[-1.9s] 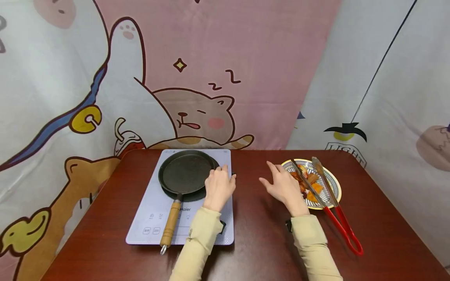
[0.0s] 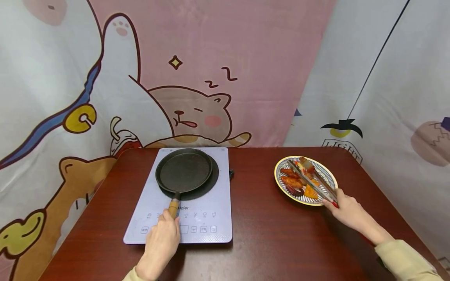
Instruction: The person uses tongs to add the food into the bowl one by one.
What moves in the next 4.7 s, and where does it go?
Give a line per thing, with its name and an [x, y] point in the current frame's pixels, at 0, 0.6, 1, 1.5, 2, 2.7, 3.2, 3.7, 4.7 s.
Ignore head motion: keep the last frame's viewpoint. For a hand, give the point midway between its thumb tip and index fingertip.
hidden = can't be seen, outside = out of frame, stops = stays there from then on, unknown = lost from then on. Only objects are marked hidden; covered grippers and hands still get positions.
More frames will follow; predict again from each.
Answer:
red-handled metal tongs: [328, 197] [341, 180] [339, 181] [335, 177] [335, 178] [328, 172] [299, 163] [264, 159] [226, 163]
small chicken drumstick: [288, 173] [288, 173] [288, 173] [291, 171] [291, 168] [283, 160] [256, 151] [219, 149] [186, 154]
right hand: [332, 199] [344, 183] [343, 186] [337, 182] [338, 182] [329, 176] [301, 167] [264, 160] [226, 164]

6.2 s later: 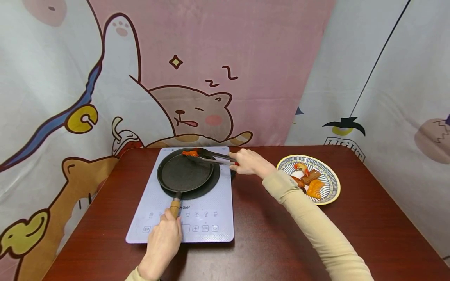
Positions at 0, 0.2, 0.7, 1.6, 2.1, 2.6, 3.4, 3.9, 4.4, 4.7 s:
red-handled metal tongs: [229, 160] [227, 160] [233, 155] [318, 158] [338, 168] [340, 169] [343, 171] [340, 167] [331, 164] [319, 160]
orange and yellow shrimp: [302, 167] [302, 167] [302, 167] [302, 167] [302, 167] [302, 164] [303, 160] [298, 154] [286, 150] [275, 148]
right hand: [231, 162] [229, 163] [237, 157] [320, 161] [341, 172] unknown

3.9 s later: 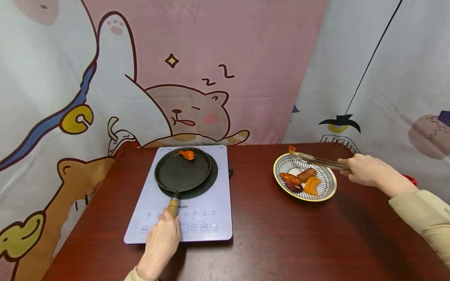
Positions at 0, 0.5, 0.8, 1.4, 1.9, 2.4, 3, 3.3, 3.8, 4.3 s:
red-handled metal tongs: [337, 165] [327, 161] [316, 157] [289, 153] [263, 154] [244, 154] [217, 157] [209, 156] [205, 159] [208, 161]
orange and yellow shrimp: [295, 152] [283, 149] [272, 146] [243, 144] [219, 148] [202, 149] [179, 154] [174, 156] [173, 158] [175, 161]
right hand: [344, 170] [333, 164] [321, 161] [292, 157] [267, 158] [248, 156] [224, 158] [219, 158] [211, 156] [214, 161]

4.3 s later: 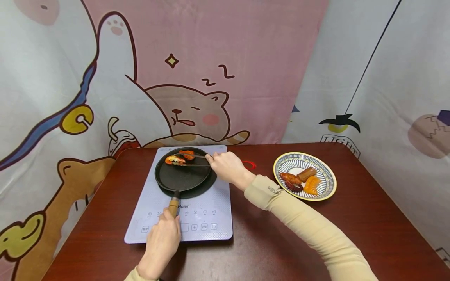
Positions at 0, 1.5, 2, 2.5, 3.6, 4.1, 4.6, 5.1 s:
red-handled metal tongs: [207, 161] [254, 158] [282, 161] [317, 170] [339, 182] [333, 181] [333, 179] [339, 177]
right hand: [213, 160] [257, 159] [287, 166] [320, 173] [343, 186] [337, 185] [338, 183] [342, 181]

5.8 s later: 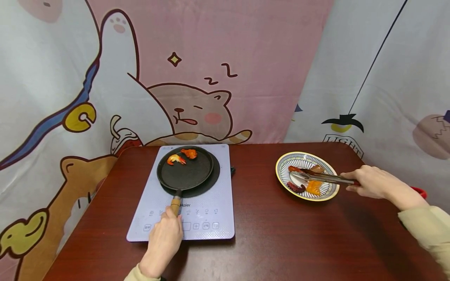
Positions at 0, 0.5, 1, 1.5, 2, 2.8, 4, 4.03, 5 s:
red-handled metal tongs: [340, 180] [340, 179] [342, 178] [334, 172] [319, 165] [277, 159] [235, 160] stops
glazed chicken wing: [297, 171] [297, 171] [298, 167] [289, 162] [274, 156] [234, 152] [201, 159] stops
right hand: [347, 184] [347, 184] [348, 182] [339, 176] [322, 169] [279, 162] [242, 162] stops

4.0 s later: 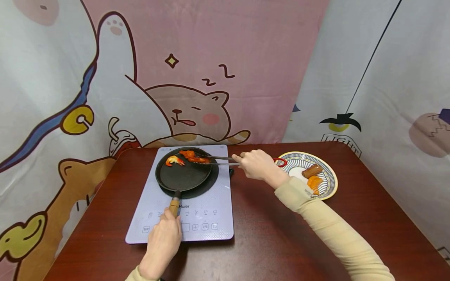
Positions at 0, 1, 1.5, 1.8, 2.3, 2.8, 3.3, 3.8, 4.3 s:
red-handled metal tongs: [233, 161] [233, 163] [232, 164] [244, 159] [281, 160] [310, 166] [332, 179] [338, 188] [338, 187]
right hand: [240, 162] [239, 166] [237, 165] [246, 162] [284, 164] [312, 172] [335, 182] [341, 192] [341, 191]

